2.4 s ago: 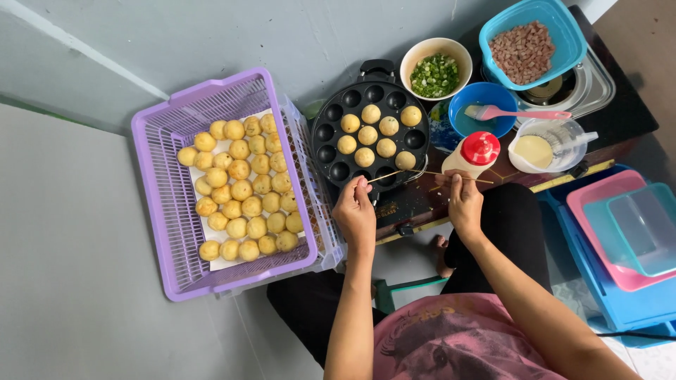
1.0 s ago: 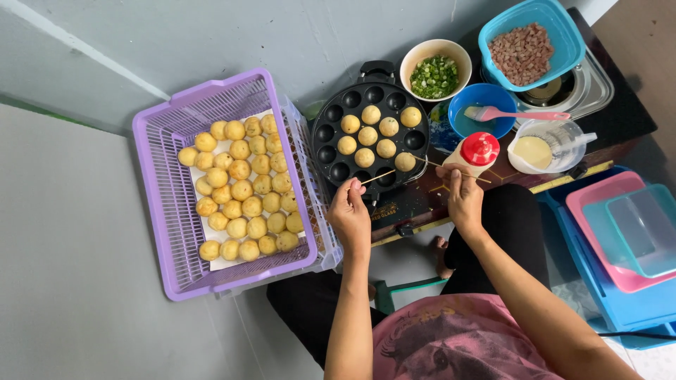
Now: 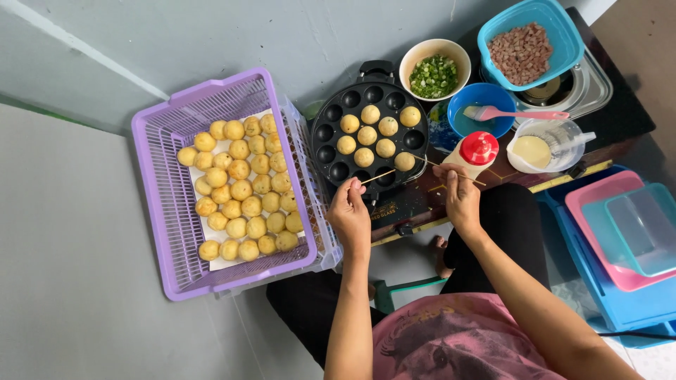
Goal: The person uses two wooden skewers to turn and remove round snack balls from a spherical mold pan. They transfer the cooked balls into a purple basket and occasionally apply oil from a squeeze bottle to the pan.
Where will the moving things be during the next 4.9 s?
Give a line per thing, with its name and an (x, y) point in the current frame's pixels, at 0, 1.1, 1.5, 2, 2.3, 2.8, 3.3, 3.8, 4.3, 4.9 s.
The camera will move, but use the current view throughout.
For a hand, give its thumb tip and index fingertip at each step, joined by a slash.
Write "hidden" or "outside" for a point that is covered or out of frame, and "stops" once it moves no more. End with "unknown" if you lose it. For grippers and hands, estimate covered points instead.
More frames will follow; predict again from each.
wooden skewer: (371, 179) (385, 171) (378, 171) (377, 172) (375, 173) (401, 208) (420, 233) (375, 178) (379, 174) (383, 176)
wooden skewer: (450, 171) (467, 175) (471, 175) (471, 175) (470, 177) (417, 197) (416, 197) (344, 177) (356, 166) (368, 171)
squeeze bottle with red cap: (469, 157) (469, 157) (469, 157) (469, 157) (469, 157) (469, 157) (469, 157) (469, 157) (468, 157) (472, 133)
left hand: (353, 180)/(357, 178) (379, 170)/(381, 166) (370, 175)/(372, 170) (367, 175)/(368, 171) (363, 178)/(365, 173) (407, 208)/(412, 203) (415, 217)/(414, 221) (354, 179)/(355, 178) (366, 169)/(366, 171) (377, 173)/(377, 174)
right hand: (452, 170)/(440, 166) (460, 171)/(452, 175) (468, 172)/(459, 177) (467, 173)/(458, 178) (467, 174)/(457, 179) (407, 202)/(408, 203) (410, 203)/(412, 205) (483, 176)/(515, 150) (450, 171)/(489, 138) (469, 158)/(445, 123)

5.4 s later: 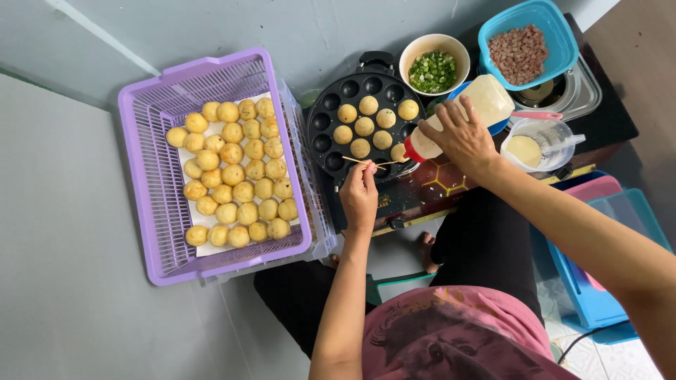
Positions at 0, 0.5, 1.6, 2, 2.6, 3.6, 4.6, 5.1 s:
wooden skewer: (380, 165) (379, 165) (379, 164) (379, 166) (375, 170) hidden (323, 161) (330, 163)
wooden skewer: (363, 163) (360, 164) (360, 163) (359, 165) (359, 169) hidden (432, 152) (428, 159)
squeeze bottle with red cap: (463, 117) (454, 121) (451, 124) (467, 139) (462, 147) stops
left hand: (371, 163)/(370, 163) (368, 162)/(368, 163) (367, 163)/(367, 163) (368, 165)/(367, 164) (367, 170)/(366, 169) (396, 159)/(396, 156) (299, 163)/(303, 160) (304, 163)/(306, 162)
right hand: (442, 128)/(422, 124) (439, 140)/(414, 128) (440, 142)/(417, 130) (458, 163)/(441, 126) (444, 164)/(480, 128) (419, 168)/(425, 127) (448, 149)/(433, 147) (438, 159)/(425, 156)

